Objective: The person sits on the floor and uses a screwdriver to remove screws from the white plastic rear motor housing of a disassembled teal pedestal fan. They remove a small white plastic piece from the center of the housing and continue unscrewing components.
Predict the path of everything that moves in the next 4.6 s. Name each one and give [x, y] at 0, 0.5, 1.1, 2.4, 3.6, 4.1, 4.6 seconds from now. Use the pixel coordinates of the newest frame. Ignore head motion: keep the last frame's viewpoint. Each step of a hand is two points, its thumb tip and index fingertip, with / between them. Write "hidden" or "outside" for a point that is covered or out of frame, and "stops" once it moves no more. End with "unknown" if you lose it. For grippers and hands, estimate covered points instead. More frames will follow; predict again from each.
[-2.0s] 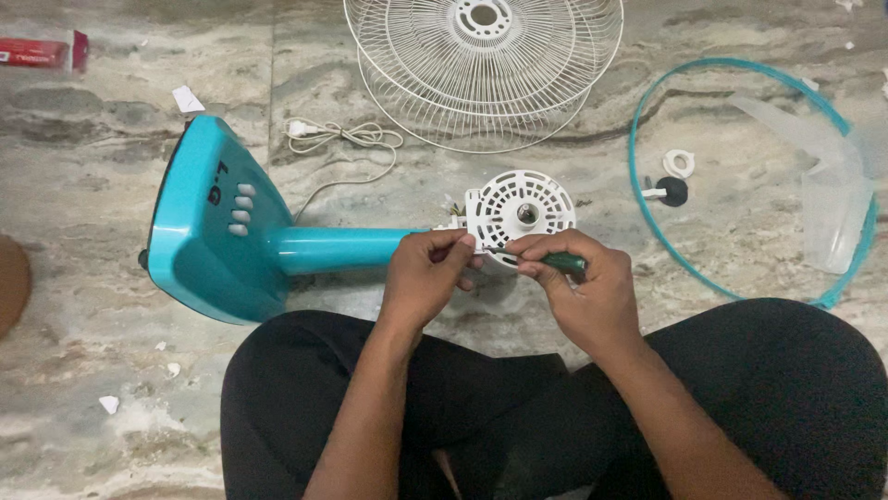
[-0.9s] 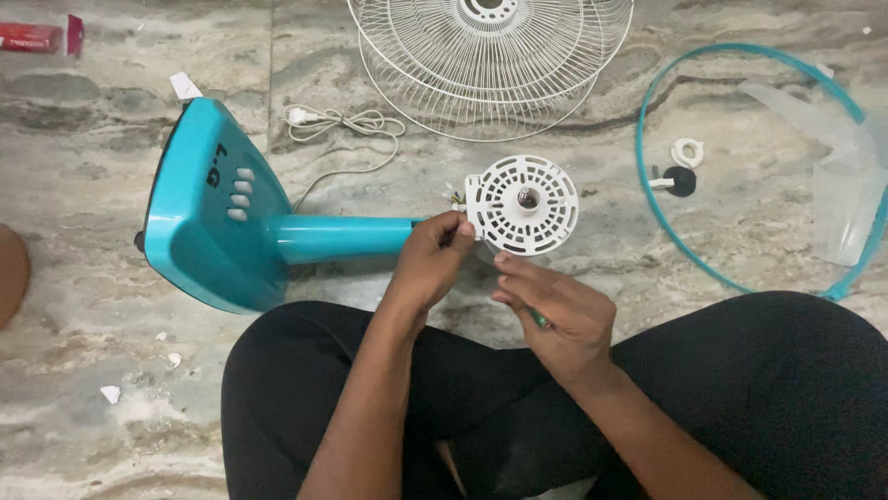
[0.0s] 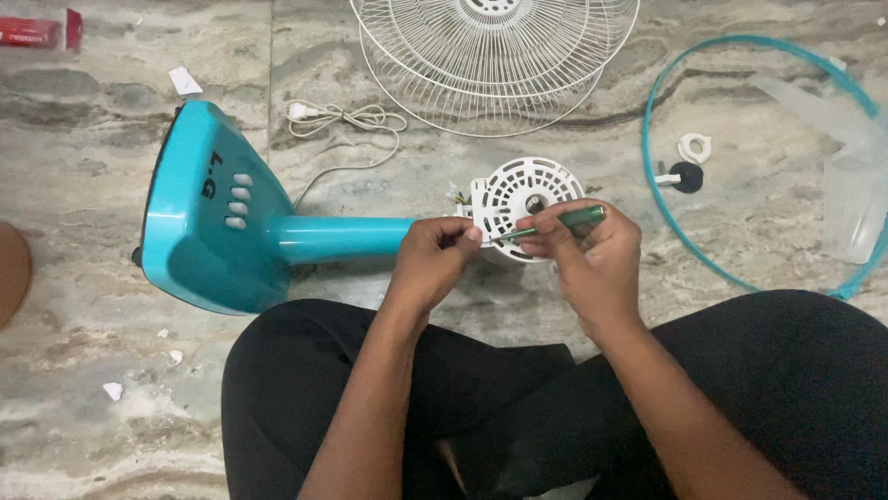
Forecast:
green-handled screwdriver: [555, 224] [557, 220] [564, 229] [561, 234] [550, 217] [591, 210] [544, 251]
left hand: [478, 233]/[485, 243] [483, 230]/[481, 250] [487, 231]/[487, 244] [481, 229]/[472, 255] [483, 227]/[483, 242] [490, 221]/[476, 240] [486, 217]/[480, 249]
right hand: [539, 215]/[538, 218] [545, 209]/[543, 213] [554, 214]/[552, 218] [548, 225]/[548, 225] [536, 208]/[542, 212] [581, 214]/[567, 209] [528, 261]/[536, 235]

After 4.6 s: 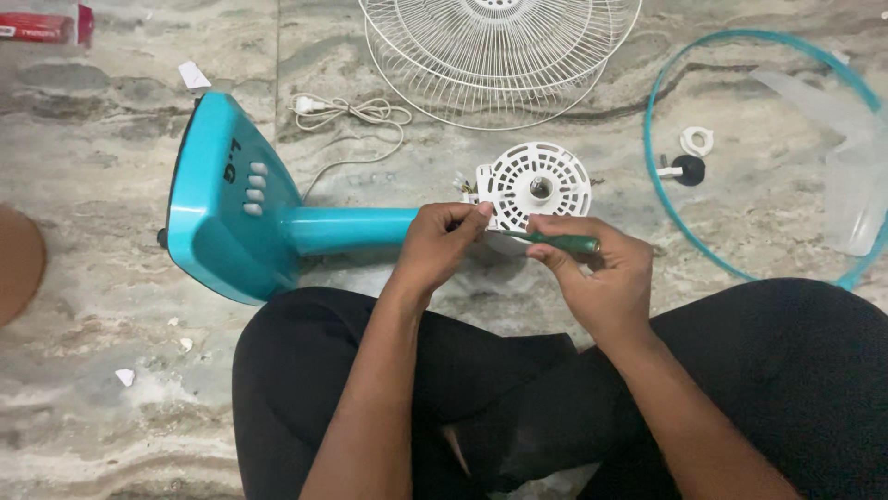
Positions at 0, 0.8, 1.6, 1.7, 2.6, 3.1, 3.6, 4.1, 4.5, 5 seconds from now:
green-handled screwdriver: [548, 239] [555, 231] [556, 232] [552, 229] [543, 219] [563, 218] [566, 217] [565, 216] [560, 223] [574, 222]
right hand: [532, 249]/[540, 223] [540, 234]/[549, 224] [549, 233]/[545, 229] [548, 237]/[542, 228] [540, 207]/[545, 212] [554, 206]/[561, 208] [556, 204]/[565, 209] [552, 205]/[562, 209] [546, 216]/[558, 217] [563, 211]/[573, 215]

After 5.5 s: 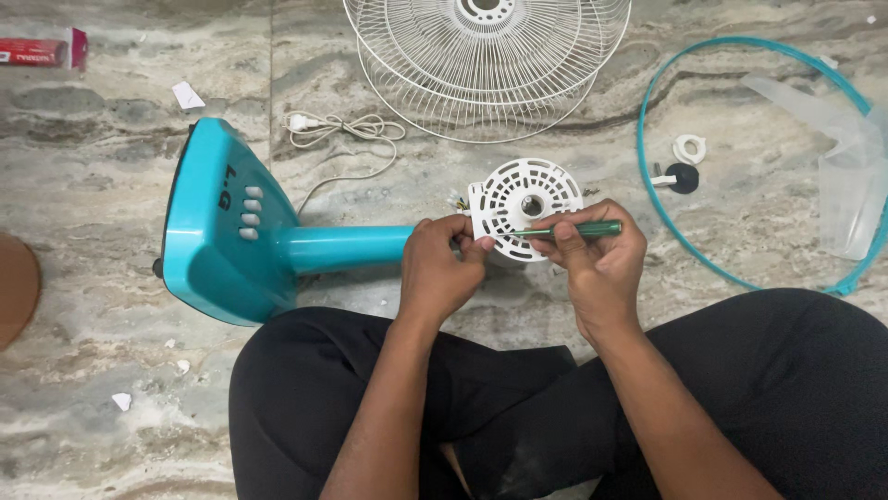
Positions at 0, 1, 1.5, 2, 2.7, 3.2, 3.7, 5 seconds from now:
green-handled screwdriver: [566, 231] [638, 207] [624, 152] [647, 161] [587, 243] [636, 162] [611, 155] [598, 137]
teal fan body with white motor housing: [333, 247] [332, 255] [326, 261] [319, 261] [317, 261] [318, 260] [319, 258] [316, 253]
left hand: [491, 239]/[474, 247] [546, 292]/[492, 154] [547, 290]/[523, 173] [545, 286]/[519, 172] [562, 271]/[518, 179] stops
right hand: [558, 220]/[567, 222] [639, 183]/[640, 195] [611, 128]/[622, 143] [642, 129]/[647, 143] [548, 221]/[563, 216] [638, 138]/[633, 134] [613, 131]/[613, 139] [588, 119]/[596, 122]

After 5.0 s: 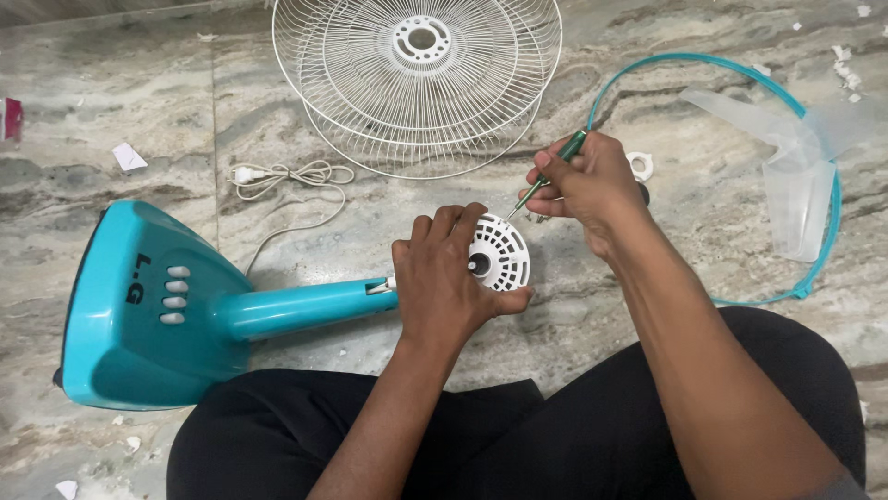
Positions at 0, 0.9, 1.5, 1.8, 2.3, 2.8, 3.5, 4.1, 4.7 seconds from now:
green-handled screwdriver: [549, 171] [548, 172] [555, 171] [555, 172] [549, 177] [556, 183] [571, 176] [564, 179] [558, 173]
left hand: [527, 308]/[478, 216] [524, 310]/[478, 215] [524, 306]/[482, 213] [524, 306]/[482, 213] [524, 307]/[485, 215] [524, 302]/[489, 215] [525, 303]/[505, 222] [527, 304]/[500, 222] [532, 303]/[509, 216]
right hand: [538, 154]/[546, 156] [533, 153]/[542, 158] [538, 154]/[550, 157] [539, 155]/[554, 156] [538, 159]/[544, 163] [547, 163]/[556, 166] [565, 154]/[574, 161] [549, 165]/[562, 167] [545, 156]/[558, 159]

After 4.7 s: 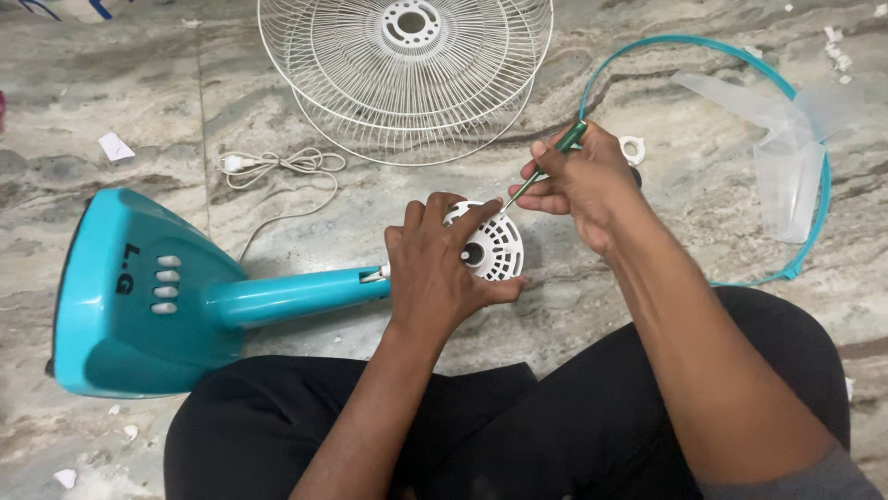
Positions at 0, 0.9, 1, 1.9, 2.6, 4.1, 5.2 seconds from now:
green-handled screwdriver: [548, 161] [537, 174] [560, 172] [569, 264] [566, 262] [584, 206] [523, 254]
left hand: [523, 293]/[499, 206] [517, 286]/[493, 201] [519, 286]/[489, 199] [508, 301]/[488, 190] [497, 279]/[472, 197] [485, 302]/[451, 185] [471, 248]/[478, 241]
right hand: [535, 144]/[549, 147] [520, 163]/[534, 159] [546, 154]/[558, 157] [509, 250]/[520, 245] [515, 277]/[513, 247] [538, 216]/[541, 178] [483, 313]/[472, 211]

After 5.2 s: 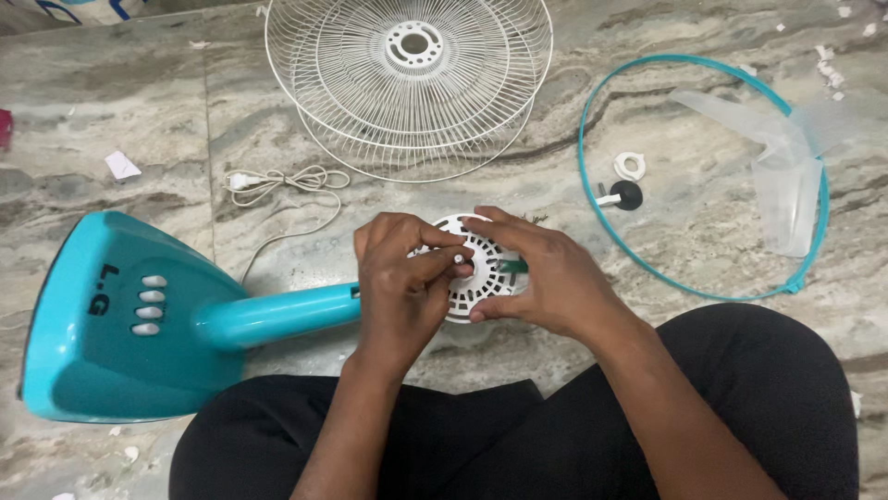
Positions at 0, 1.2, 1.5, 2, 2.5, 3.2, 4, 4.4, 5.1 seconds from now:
green-handled screwdriver: [516, 267] [528, 260] [529, 261] [528, 266] [528, 262] [560, 238] [546, 233] [567, 232] [547, 242]
left hand: [463, 262]/[469, 255] [451, 260]/[463, 244] [446, 257]/[458, 241] [451, 255]/[459, 245] [447, 260]/[461, 243] [452, 261]/[463, 246] stops
right hand: [477, 326]/[465, 224] [483, 334]/[477, 207] [483, 335]/[479, 208] [484, 336]/[475, 204] [483, 335]/[481, 192] [495, 259]/[510, 192] [523, 252]/[523, 241] [544, 261]/[514, 202] [490, 261]/[491, 225]

